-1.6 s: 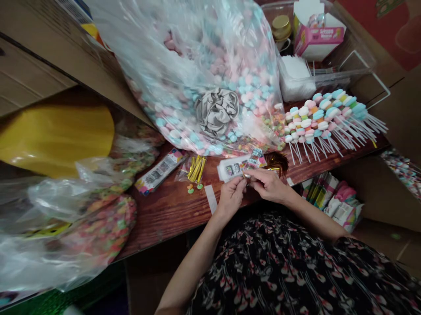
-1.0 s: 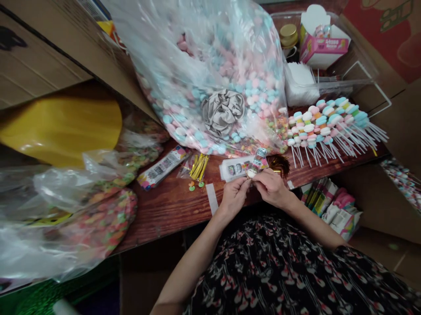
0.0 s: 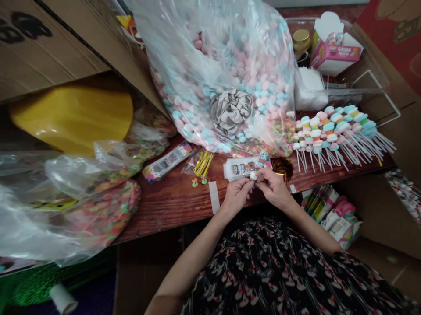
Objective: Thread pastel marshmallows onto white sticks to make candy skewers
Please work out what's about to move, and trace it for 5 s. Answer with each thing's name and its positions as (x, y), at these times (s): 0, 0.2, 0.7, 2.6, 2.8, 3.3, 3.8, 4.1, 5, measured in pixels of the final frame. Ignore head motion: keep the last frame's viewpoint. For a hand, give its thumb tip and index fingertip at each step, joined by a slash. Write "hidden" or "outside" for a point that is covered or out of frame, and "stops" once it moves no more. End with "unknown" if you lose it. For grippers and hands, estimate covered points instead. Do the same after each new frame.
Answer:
wrapped marshmallow skewer: (259, 166) (258, 165) (270, 163) (242, 163) (237, 169) (136, 283) hidden hidden hidden
left hand: (254, 182)/(252, 192) (252, 181)/(250, 190) (259, 181)/(257, 191) (247, 175)/(249, 157) (234, 179)/(238, 170) (147, 281)/(146, 275) (247, 198)/(252, 188) (255, 185)/(257, 182) (257, 189)/(260, 185)
right hand: (259, 183)/(255, 180) (257, 183)/(257, 185) (262, 184)/(262, 185) (251, 161)/(252, 168) (242, 172)/(249, 176) (252, 188)/(252, 188) (292, 166)/(288, 167) (328, 161)/(322, 159) (372, 146)/(363, 146)

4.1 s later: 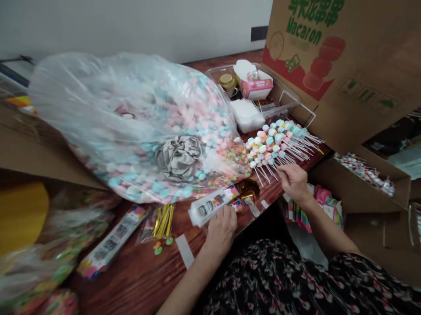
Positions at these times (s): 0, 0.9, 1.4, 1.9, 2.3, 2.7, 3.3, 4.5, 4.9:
pastel marshmallow skewer: hidden (296, 123) (254, 185) (250, 196) (250, 198) (249, 201) (250, 205) (247, 208) (248, 211)
clear printed candy wrapper: (236, 207) (236, 207) (231, 218) (234, 221) (233, 217) (231, 221) (223, 222) stops
left hand: (229, 219)/(231, 215) (232, 223)/(234, 218) (225, 226)/(230, 222) (229, 227)/(233, 217) (231, 226)/(233, 222) (231, 224)/(232, 225) (223, 223)/(225, 227) stops
right hand: (279, 172)/(275, 172) (303, 149)/(299, 149) (278, 192)/(273, 193) (274, 197)/(270, 200) (274, 200)/(270, 202) (273, 202)/(270, 206) (275, 205)/(272, 208) (273, 206)/(269, 208) (272, 209)/(270, 212)

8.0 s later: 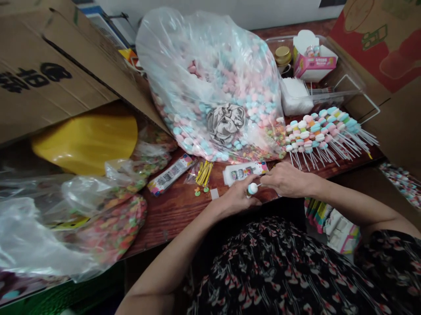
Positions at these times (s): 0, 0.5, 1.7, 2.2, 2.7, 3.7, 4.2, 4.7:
pastel marshmallow skewer: (251, 189) (246, 186) (252, 185) (252, 188) (255, 191) (250, 183) (247, 190) (240, 212)
clear printed candy wrapper: (249, 192) (241, 192) (243, 187) (244, 190) (254, 194) (249, 189) (247, 193) (239, 214)
left hand: (260, 203)/(262, 177) (244, 207)/(242, 200) (260, 198)/(252, 190) (261, 201)/(247, 192) (269, 207)/(262, 196) (253, 167)/(256, 167) (250, 177)/(252, 182) (254, 196)/(251, 203)
right hand: (271, 183)/(269, 185) (268, 169)/(266, 172) (283, 181)/(278, 183) (284, 180)/(277, 181) (271, 185)/(268, 185) (262, 169)/(259, 157) (252, 173)/(247, 176) (258, 191)/(249, 193)

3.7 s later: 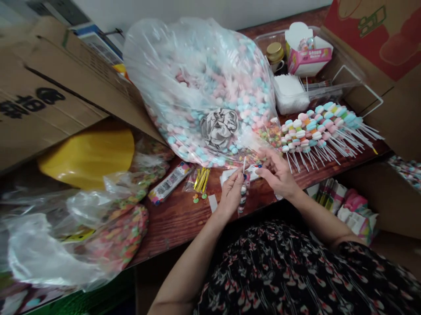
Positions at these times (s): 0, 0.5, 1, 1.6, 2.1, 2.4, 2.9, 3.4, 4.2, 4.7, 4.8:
pastel marshmallow skewer: (244, 189) (241, 197) (235, 220) (219, 221) (238, 202) (219, 204) (230, 209) (243, 198) (247, 189) (235, 213) (232, 216)
clear printed candy wrapper: (243, 196) (240, 200) (233, 222) (219, 223) (219, 211) (219, 205) (229, 210) (242, 201) (246, 191) (233, 214) (231, 217)
gold twist tie: hidden hidden hidden hidden hidden hidden (271, 172) (246, 181) (253, 180) (251, 197) (250, 200)
left hand: (245, 173)/(250, 172) (243, 184)/(246, 188) (248, 203)/(246, 210) (233, 205)/(230, 212) (242, 200)/(245, 202) (225, 188)/(226, 188) (238, 192)/(238, 192) (251, 188)/(253, 191) (252, 186)/(251, 192) (252, 205)/(250, 206) (251, 212)/(251, 213)
right hand: (254, 174)/(251, 162) (245, 179)/(241, 182) (253, 196)/(244, 199) (238, 202)/(229, 203) (259, 188)/(259, 188) (272, 181)/(275, 183) (278, 177)/(275, 179) (258, 187)/(246, 184) (252, 189)/(254, 191) (259, 203)/(253, 207) (262, 212)/(248, 216)

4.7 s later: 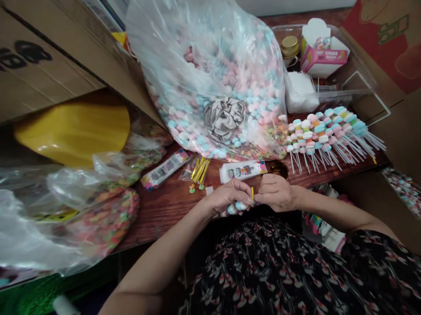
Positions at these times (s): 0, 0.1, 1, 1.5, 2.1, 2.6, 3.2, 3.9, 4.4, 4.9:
pastel marshmallow skewer: (235, 207) (232, 210) (233, 181) (212, 221) (191, 235) hidden hidden hidden hidden hidden
clear printed candy wrapper: (234, 208) (231, 211) (233, 181) (211, 226) (191, 235) hidden hidden hidden hidden hidden
pastel marshmallow skewer: hidden hidden hidden hidden hidden hidden hidden hidden (295, 144) (255, 176)
left hand: (253, 202)/(251, 203) (252, 209)/(251, 209) (241, 196)/(238, 191) (221, 189)/(223, 170) (194, 230)/(195, 224) unknown
right hand: (261, 200)/(254, 204) (264, 209)/(249, 212) (246, 184)/(248, 185) (224, 197)/(226, 197) (201, 238)/(201, 238) (286, 170)/(280, 171) (323, 151)/(319, 151) (327, 149)/(323, 150) (317, 166)/(313, 162) (286, 185)/(275, 180)

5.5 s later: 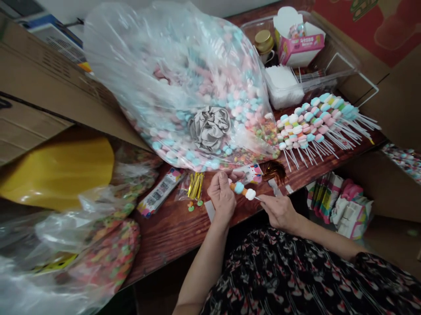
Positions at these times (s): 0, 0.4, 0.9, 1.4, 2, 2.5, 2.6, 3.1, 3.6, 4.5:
pastel marshmallow skewer: (239, 188) (241, 190) (244, 192) (265, 181) (268, 170) (263, 175) (263, 175) (261, 173) (263, 175) (261, 178)
left hand: (222, 174)/(232, 173) (237, 181)/(242, 178) (239, 184)/(245, 182) (229, 189)/(224, 171) (236, 181)/(239, 181) (238, 181)/(237, 185) (238, 182)/(238, 185) (240, 183)/(240, 186) stops
right hand: (263, 205)/(255, 198) (268, 200)/(258, 195) (269, 199)/(260, 195) (292, 194)/(283, 189) (292, 182)/(284, 177) (291, 181)/(282, 179) (292, 179)/(283, 177) (290, 169)/(281, 169) (291, 177)/(280, 174) (289, 179)/(281, 177)

